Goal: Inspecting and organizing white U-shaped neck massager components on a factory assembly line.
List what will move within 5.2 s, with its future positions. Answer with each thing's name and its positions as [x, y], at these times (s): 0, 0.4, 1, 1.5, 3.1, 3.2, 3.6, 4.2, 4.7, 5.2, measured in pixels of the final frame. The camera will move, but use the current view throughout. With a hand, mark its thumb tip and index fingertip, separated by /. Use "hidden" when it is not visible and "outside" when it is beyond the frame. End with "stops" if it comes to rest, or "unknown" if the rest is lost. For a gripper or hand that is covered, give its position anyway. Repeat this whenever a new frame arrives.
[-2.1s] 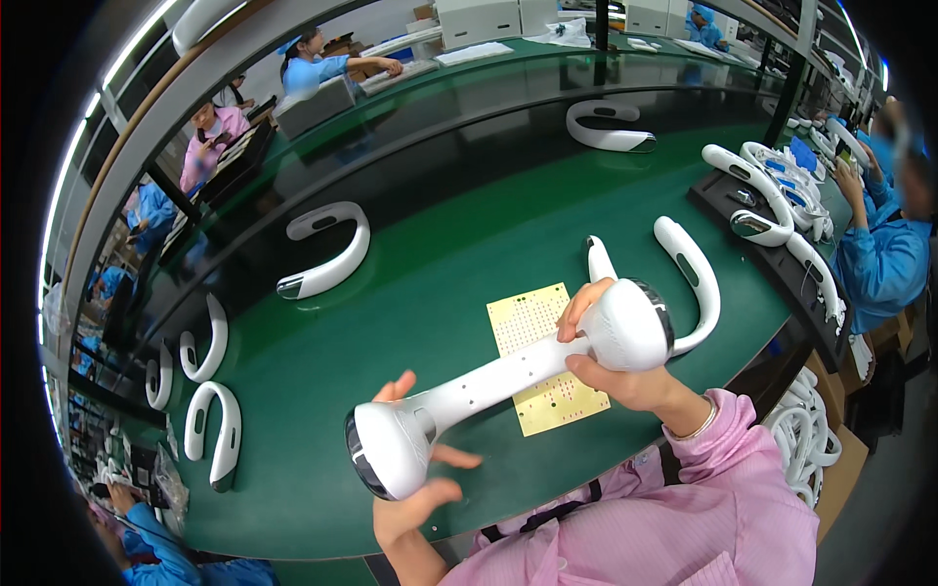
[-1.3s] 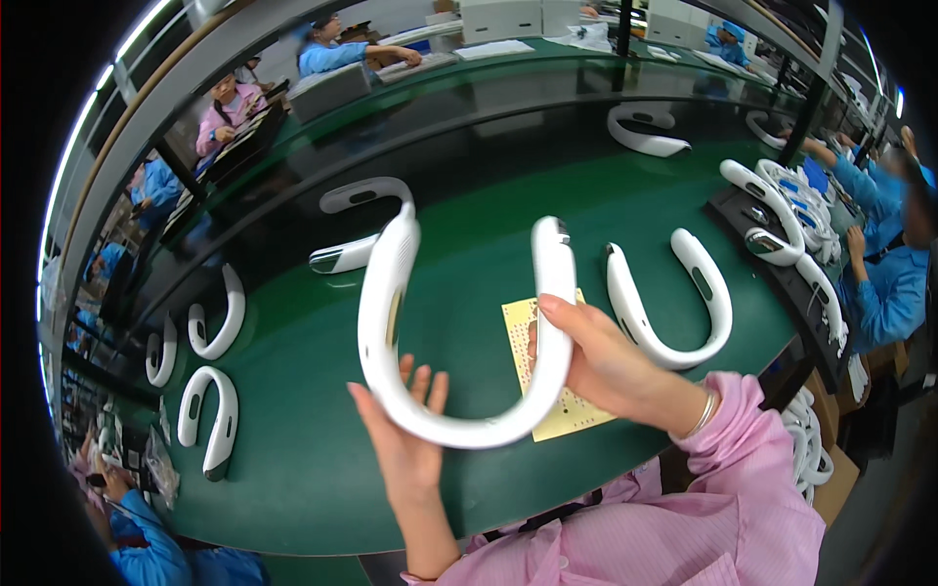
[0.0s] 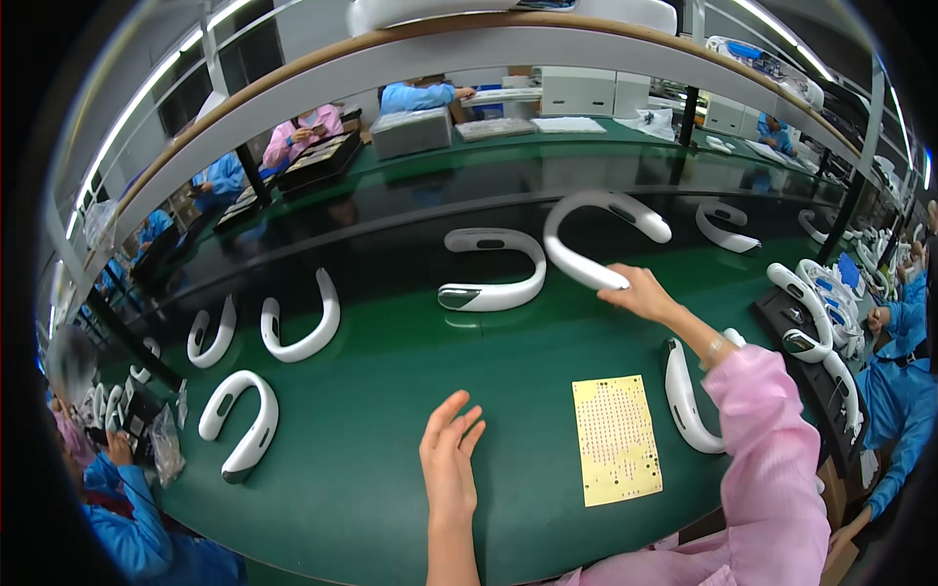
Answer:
white U-shaped neck massager: [598, 239] [759, 256] stops
white U-shaped neck massager: [497, 270] [516, 273] [590, 562] [552, 544] [576, 475] [566, 475] [576, 491] [642, 473] [595, 447] [602, 253]
left hand: [460, 415]/[462, 395] [433, 419]/[434, 402] [452, 494]/[514, 436] [445, 510]/[505, 468] [439, 490]/[476, 451] [419, 481]/[455, 448] [468, 444]/[477, 440] [508, 512]/[462, 447] [448, 413]/[492, 422] [463, 427]/[475, 411]
right hand: [605, 298]/[605, 281] [530, 314]/[525, 294] [652, 428]/[644, 384] [628, 471]/[613, 459] [609, 466]/[600, 440] [609, 469]/[602, 440] [630, 514]/[597, 464] [663, 410]/[673, 372] [651, 344]/[626, 367] [614, 275]/[600, 293]

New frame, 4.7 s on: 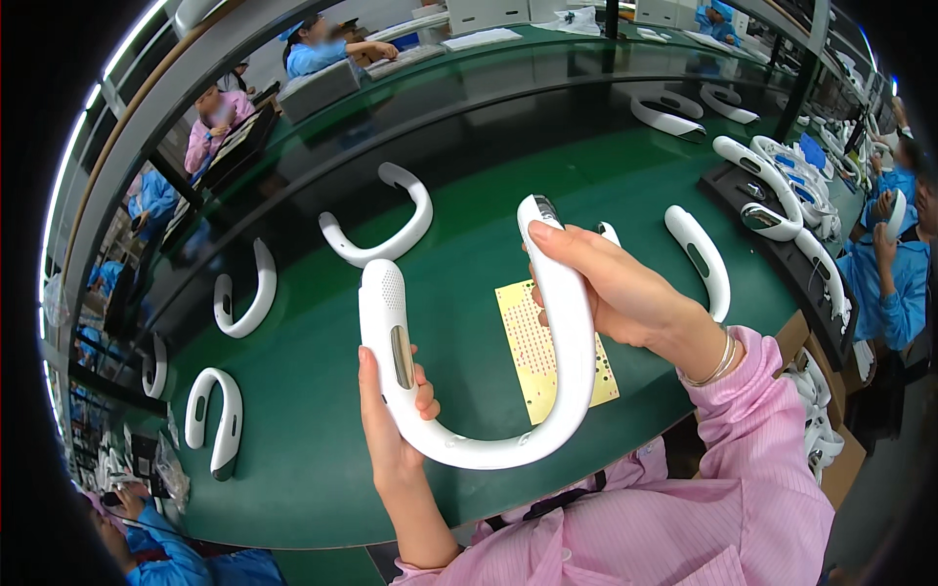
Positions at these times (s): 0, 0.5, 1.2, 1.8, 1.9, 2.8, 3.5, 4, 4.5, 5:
white U-shaped neck massager: [478, 359] [511, 150] [634, 95] stops
white U-shaped neck massager: [377, 217] [377, 217] [430, 385] [414, 376] [417, 374] [426, 376] [402, 417] [444, 437] [388, 403] [394, 359]
left hand: [358, 352]/[409, 351] [382, 362]/[395, 343] [456, 468]/[430, 408] [333, 415]/[374, 392] [343, 407]/[377, 380] [367, 419]/[408, 385] [381, 381]/[371, 362] [388, 418]/[398, 373] [372, 452]/[349, 387] [308, 375]/[362, 351]
right hand: [535, 225]/[529, 259] [528, 169]/[521, 191] [540, 368]/[474, 342] [548, 351]/[514, 347] [543, 342]/[516, 341] [545, 335]/[505, 338] [529, 455]/[492, 398] [521, 414]/[486, 399] [529, 325]/[523, 288] [486, 295]/[490, 300]

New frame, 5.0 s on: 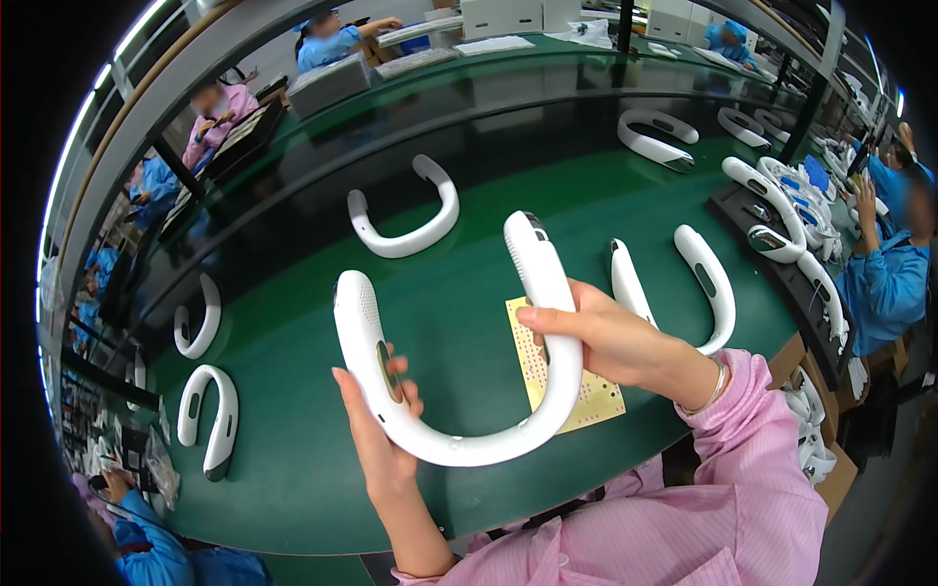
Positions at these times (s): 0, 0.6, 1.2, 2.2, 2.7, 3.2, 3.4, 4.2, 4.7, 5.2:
white U-shaped neck massager: [462, 359] [642, 118] stops
white U-shaped neck massager: [403, 209] [422, 201] [497, 403] [472, 416] [491, 413] [489, 415] [489, 390] [501, 433] [448, 391] [424, 361]
left hand: [329, 375]/[385, 353] [380, 380]/[389, 362] [463, 451]/[402, 410] [398, 429]/[453, 403] [443, 438]/[482, 391] [440, 444]/[475, 403] [385, 442]/[414, 383] [358, 436]/[405, 383] [346, 457]/[369, 386] [315, 390]/[367, 357]
right hand: [529, 299]/[526, 305] [456, 243]/[450, 212] [612, 377]/[549, 252] [561, 353]/[526, 337] [559, 346]/[525, 336] [558, 352]/[525, 337] [569, 348]/[548, 325] [559, 402]/[537, 379] [577, 308]/[536, 300] [501, 293]/[501, 297]

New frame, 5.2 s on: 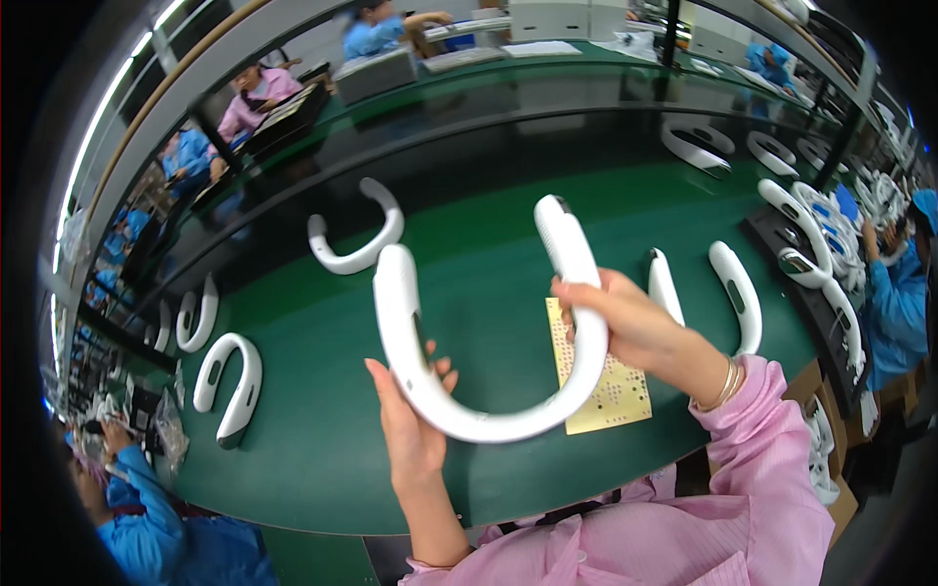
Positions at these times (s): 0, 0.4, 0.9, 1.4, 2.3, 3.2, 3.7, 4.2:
white U-shaped neck massager: [491, 340] [650, 145] stops
white U-shaped neck massager: [356, 229] [356, 229] [378, 237] [488, 400] [507, 399] [509, 380] [479, 430] [543, 389]
left hand: [362, 363]/[415, 337] [399, 369]/[420, 350] [376, 382]/[365, 362] [409, 460]/[440, 400] [448, 429]/[484, 385] [390, 410]/[420, 365] [455, 384]/[464, 360] [478, 484]/[418, 394]
right hand: [557, 286]/[554, 290] [506, 193]/[500, 219] [398, 249]/[392, 237] [612, 371]/[565, 329] [607, 342]/[551, 356] [614, 366]/[583, 337] [549, 476]/[502, 393] [611, 363]/[615, 307]

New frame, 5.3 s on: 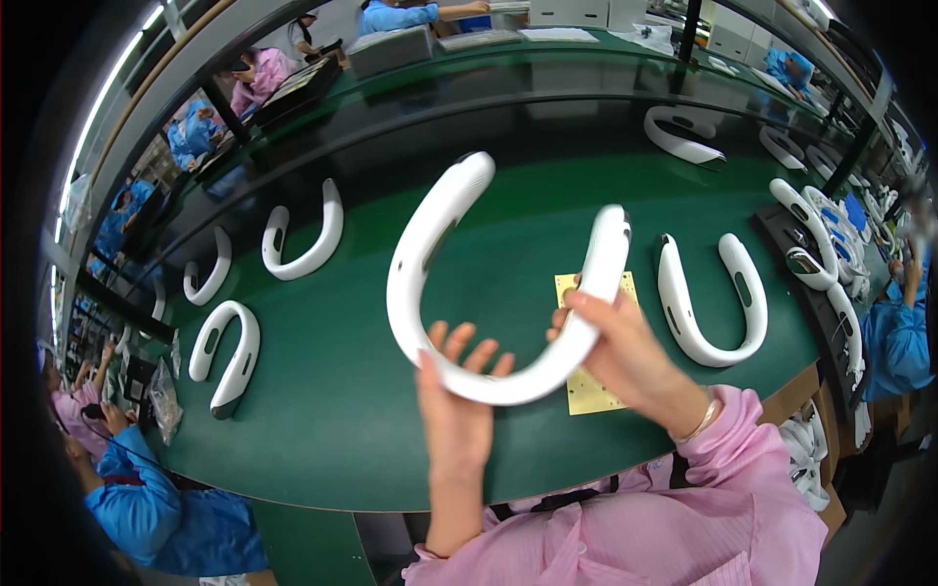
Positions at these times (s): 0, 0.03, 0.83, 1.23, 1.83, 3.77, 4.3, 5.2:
white U-shaped neck massager: [501, 290] [500, 285] [452, 324] [452, 150] [622, 139] stops
white U-shaped neck massager: [302, 231] [302, 231] [302, 231] [302, 231] [351, 204] [265, 407] stops
white U-shaped neck massager: [207, 267] [207, 267] [207, 267] [207, 267] [207, 267] [207, 267] [315, 225] [508, 410]
left hand: [413, 351]/[447, 327] [427, 350]/[445, 328] [412, 337]/[397, 307] [390, 319]/[389, 297] [357, 331]/[323, 309] [249, 324]/[242, 295] [348, 223]/[336, 213] [412, 420]/[464, 376]
right hand: [572, 297]/[571, 281] [573, 300]/[565, 287] [556, 395]/[527, 375] [504, 210]/[480, 183] [381, 209]/[376, 198] [568, 419]/[553, 399] [598, 425]/[594, 393] [590, 374]/[566, 347]

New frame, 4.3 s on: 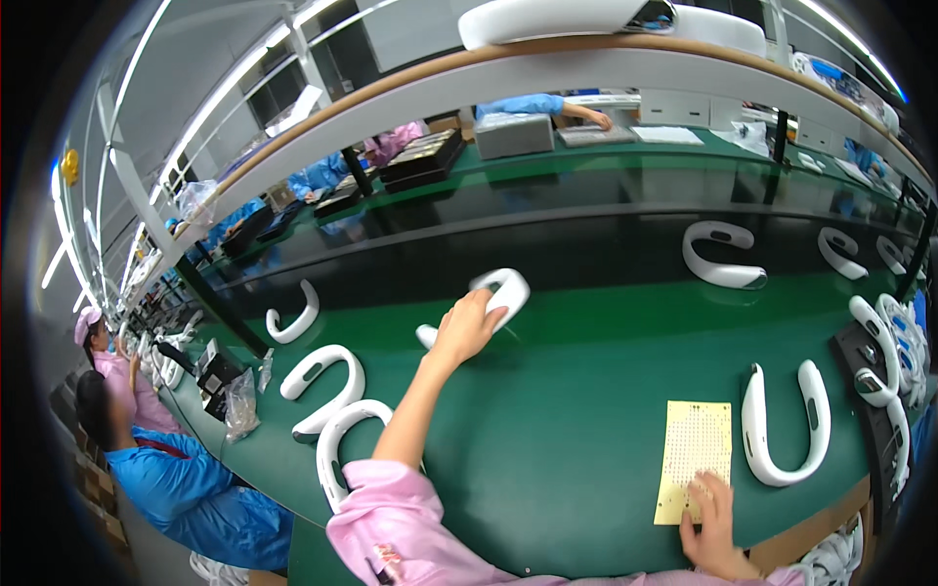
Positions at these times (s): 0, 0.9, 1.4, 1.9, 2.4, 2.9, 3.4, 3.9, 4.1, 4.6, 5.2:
white U-shaped neck massager: [476, 308] [665, 493] [666, 491] [674, 493] [660, 487] [612, 499] [621, 503] [620, 476] [610, 475] [564, 409] [534, 428]
left hand: [502, 312]/[489, 300] [574, 495]/[613, 465] [613, 489]/[646, 458] [642, 499]/[661, 472] [590, 498]/[623, 469] [558, 452]/[558, 433] [548, 561]/[533, 486] [466, 452]/[516, 447] [468, 441]/[519, 447] [539, 449]/[535, 438] [502, 433]/[496, 415]
right hand: [688, 519]/[693, 490] [700, 472]/[681, 450] [696, 461]/[673, 440] [696, 457]/[673, 438] [683, 462]/[667, 441] [648, 495]/[615, 438] [685, 463]/[698, 437] [683, 397]/[653, 411] [673, 387]/[649, 413] [650, 437]/[611, 430] [594, 497]/[561, 465]

